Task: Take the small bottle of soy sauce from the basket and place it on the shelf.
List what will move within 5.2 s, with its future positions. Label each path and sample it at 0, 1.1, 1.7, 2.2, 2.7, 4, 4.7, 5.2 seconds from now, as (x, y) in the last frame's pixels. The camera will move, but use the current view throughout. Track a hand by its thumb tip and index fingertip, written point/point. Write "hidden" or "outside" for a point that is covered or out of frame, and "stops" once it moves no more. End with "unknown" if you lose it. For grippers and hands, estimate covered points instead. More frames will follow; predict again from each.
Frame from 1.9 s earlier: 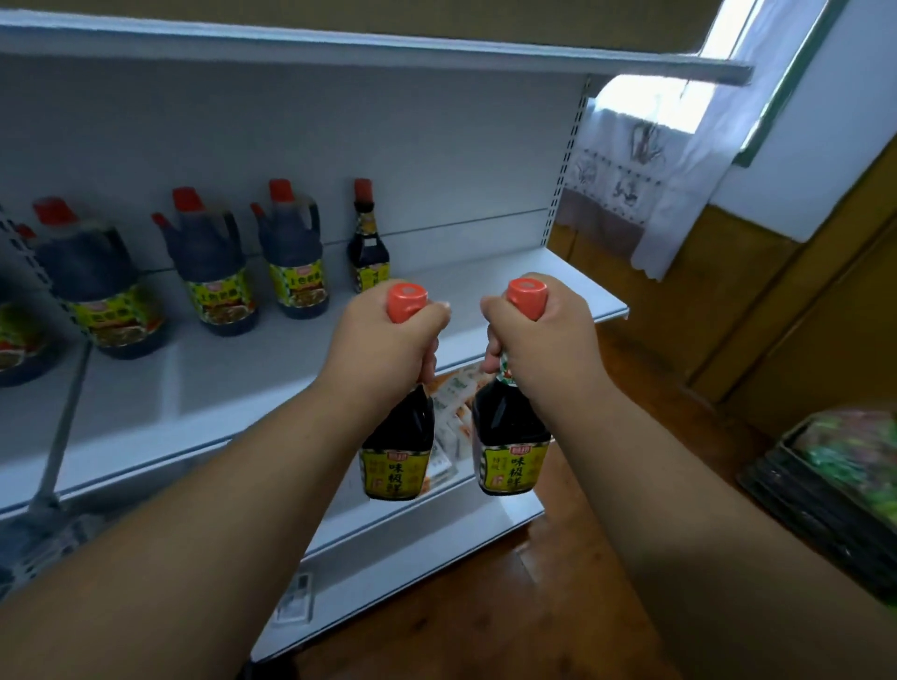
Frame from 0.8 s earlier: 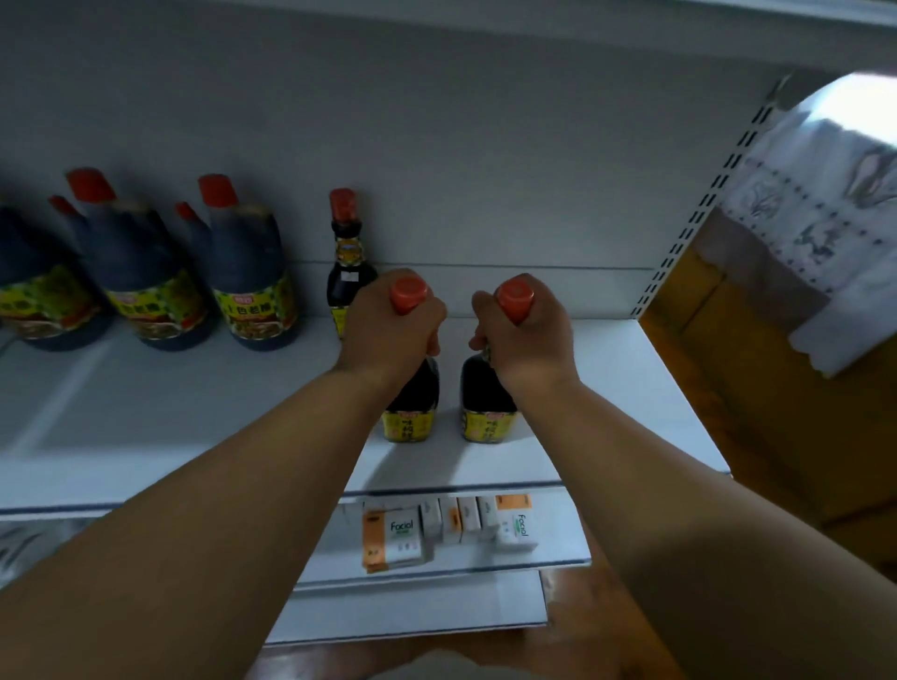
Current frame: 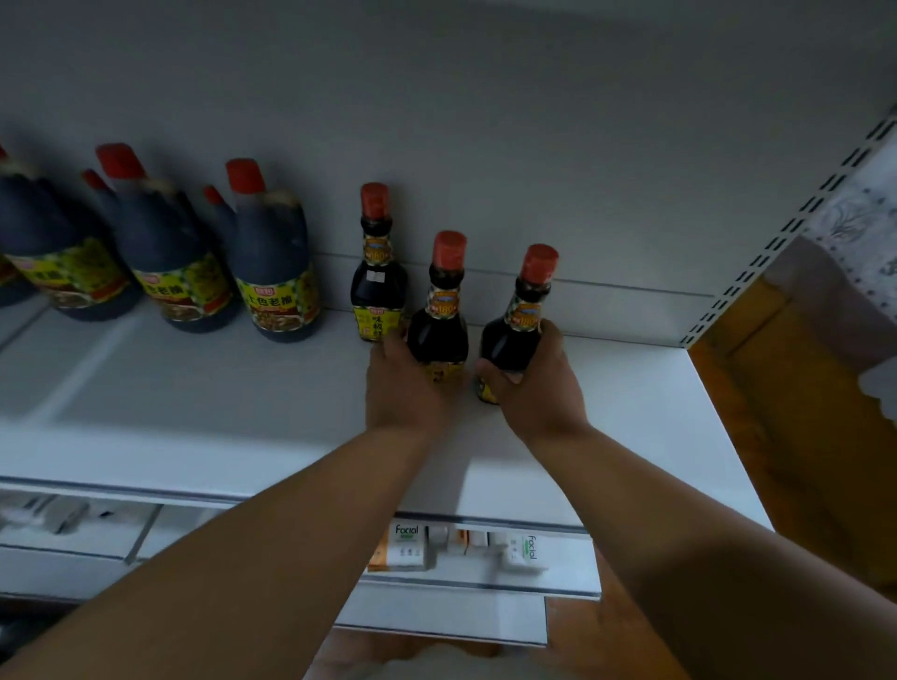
small soy sauce bottle with red cap: (439, 325) (456, 289) (453, 286) (453, 285) (453, 287) (451, 288) (453, 310) hidden
small soy sauce bottle with red cap: (513, 336) (522, 292) (522, 290) (521, 289) (521, 293) (522, 292) (522, 292) hidden
left hand: (466, 364)/(411, 335) (473, 331)/(422, 312) (470, 329)/(418, 306) (471, 330)/(416, 305) (472, 366)/(439, 333) (436, 361)/(425, 302) (264, 532)/(264, 487) outside
right hand: (481, 363)/(520, 330) (494, 326)/(528, 317) (494, 324)/(531, 312) (492, 326)/(531, 312) (512, 336)/(539, 327) (472, 339)/(462, 338) (327, 462)/(324, 425) outside

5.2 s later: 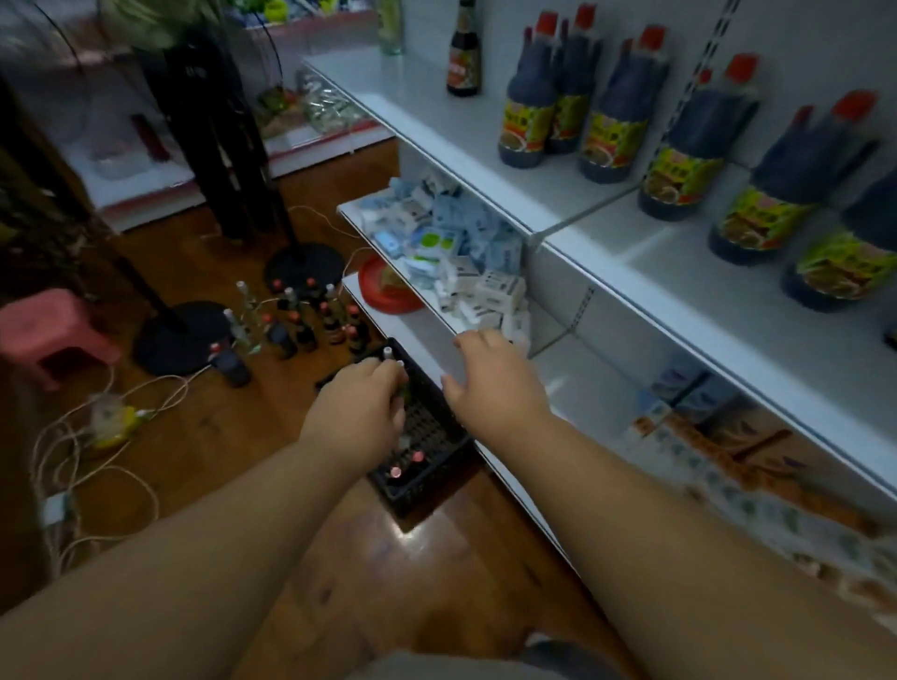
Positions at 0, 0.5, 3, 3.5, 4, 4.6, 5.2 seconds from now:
small soy sauce bottle with red cap: (397, 480) (397, 480) hidden (396, 427) (354, 342) (341, 254) (726, 455)
small soy sauce bottle with red cap: (416, 464) (416, 464) (418, 457) (418, 449) (384, 383) (392, 335) (831, 651)
left hand: (401, 397)/(403, 377) (345, 324)/(349, 308) (401, 439)/(399, 436) (402, 435)/(402, 434) (380, 338)/(371, 341) (406, 240)/(400, 251) outside/(830, 417)
right hand: (445, 370)/(459, 345) (376, 309)/(390, 288) (412, 450)/(421, 447) (410, 441)/(409, 443) (394, 364)/(393, 369) (431, 281)/(406, 288) outside

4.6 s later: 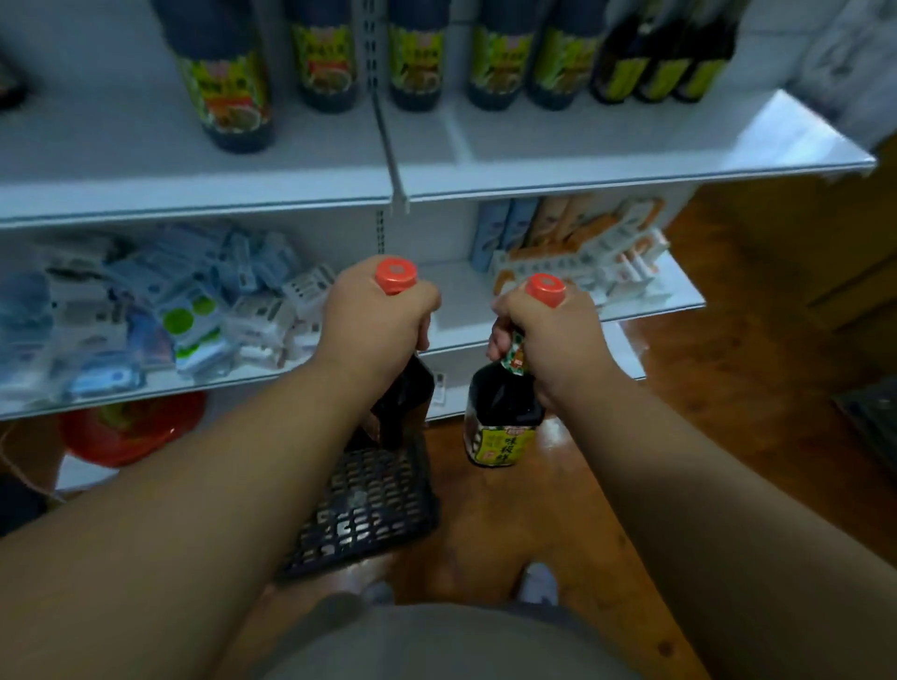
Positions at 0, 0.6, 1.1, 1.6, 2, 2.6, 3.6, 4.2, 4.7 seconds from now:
small soy sauce bottle with red cap: (401, 390) (872, 192) (880, 80) (868, 71) (850, 62) (797, 52) (757, 40) stops
small soy sauce bottle with red cap: (506, 393) outside outside outside (881, 66) (836, 56) (796, 40) stops
left hand: (429, 299)/(419, 319) (889, 111)/(877, 131) outside (864, 21)/(872, 22) (852, 19)/(834, 8) (800, 89)/(756, 68) (756, 81)/(715, 75) (747, 84)/(711, 76) (747, 85)/(710, 78)
right hand: (492, 308)/(506, 336) outside outside (890, 32)/(892, 37) (872, 14)/(868, 29) (810, 78)/(816, 58) (774, 75)/(789, 62) (769, 77)/(780, 67) (768, 78)/(780, 68)

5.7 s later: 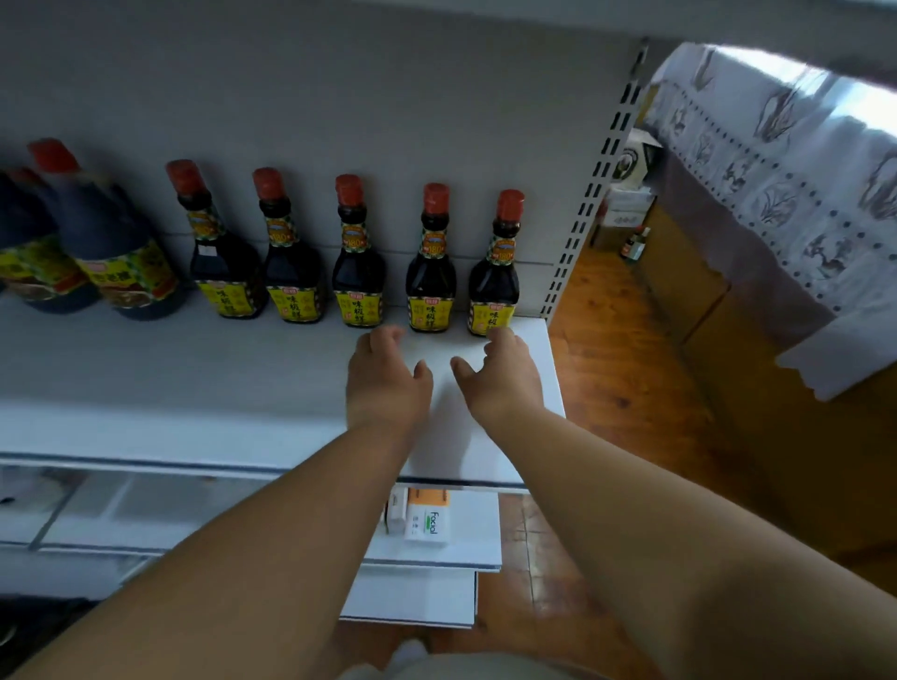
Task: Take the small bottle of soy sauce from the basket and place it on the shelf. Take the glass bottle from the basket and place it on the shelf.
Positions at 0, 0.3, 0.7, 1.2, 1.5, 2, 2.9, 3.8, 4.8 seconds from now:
left hand: (420, 359)/(395, 336) (399, 434)/(373, 400) (156, 615)/(123, 574) outside outside outside outside outside outside
right hand: (456, 354)/(486, 335) (427, 415)/(449, 378) (225, 552)/(243, 500) outside outside outside outside outside outside

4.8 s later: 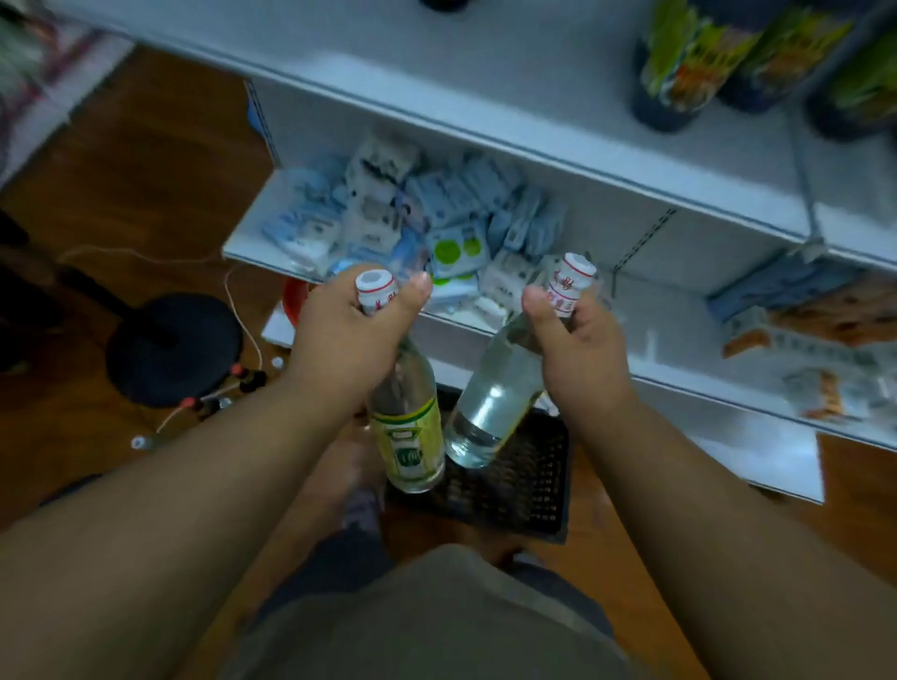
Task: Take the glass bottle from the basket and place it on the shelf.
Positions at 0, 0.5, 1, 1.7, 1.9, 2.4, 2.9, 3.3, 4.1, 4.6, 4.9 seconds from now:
clear glass bottle with white cap: (404, 407) (331, 295) (205, 28) outside outside outside outside outside outside outside outside
clear glass bottle with white cap: (505, 379) (487, 284) (388, 55) outside outside outside outside outside outside outside outside
left hand: (421, 275)/(388, 319) outside/(339, 120) outside outside outside outside outside outside outside outside outside
right hand: (524, 285)/(526, 308) (464, 113)/(484, 157) outside outside outside outside outside outside outside outside outside

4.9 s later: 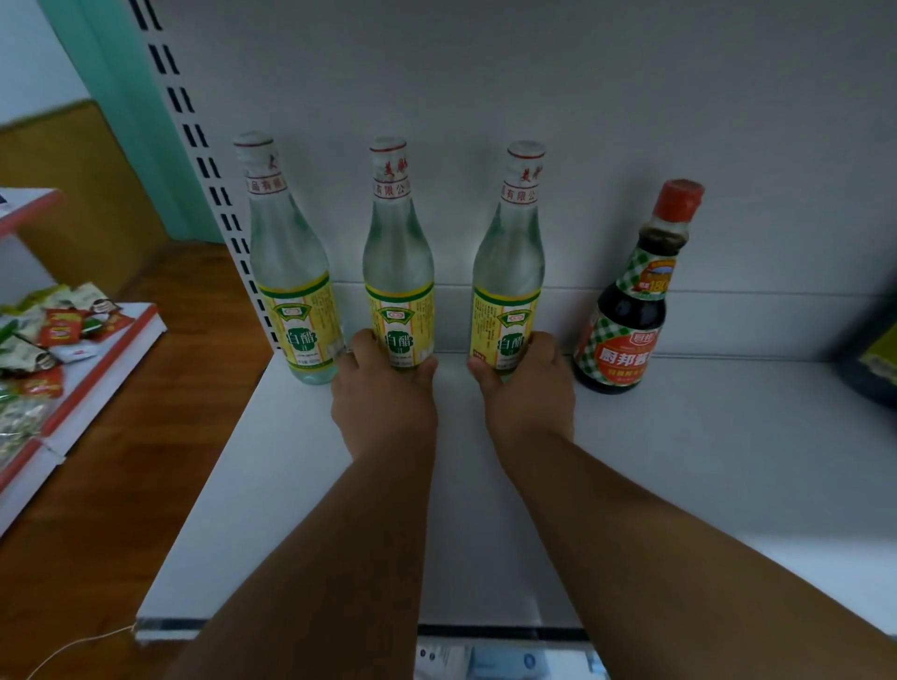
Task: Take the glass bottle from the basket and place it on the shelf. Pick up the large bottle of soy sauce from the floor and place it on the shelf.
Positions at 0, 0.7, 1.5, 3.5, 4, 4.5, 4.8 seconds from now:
left hand: (430, 358)/(372, 338) (446, 415)/(382, 376) outside unknown
right hand: (472, 357)/(520, 346) (486, 385)/(544, 358) outside unknown

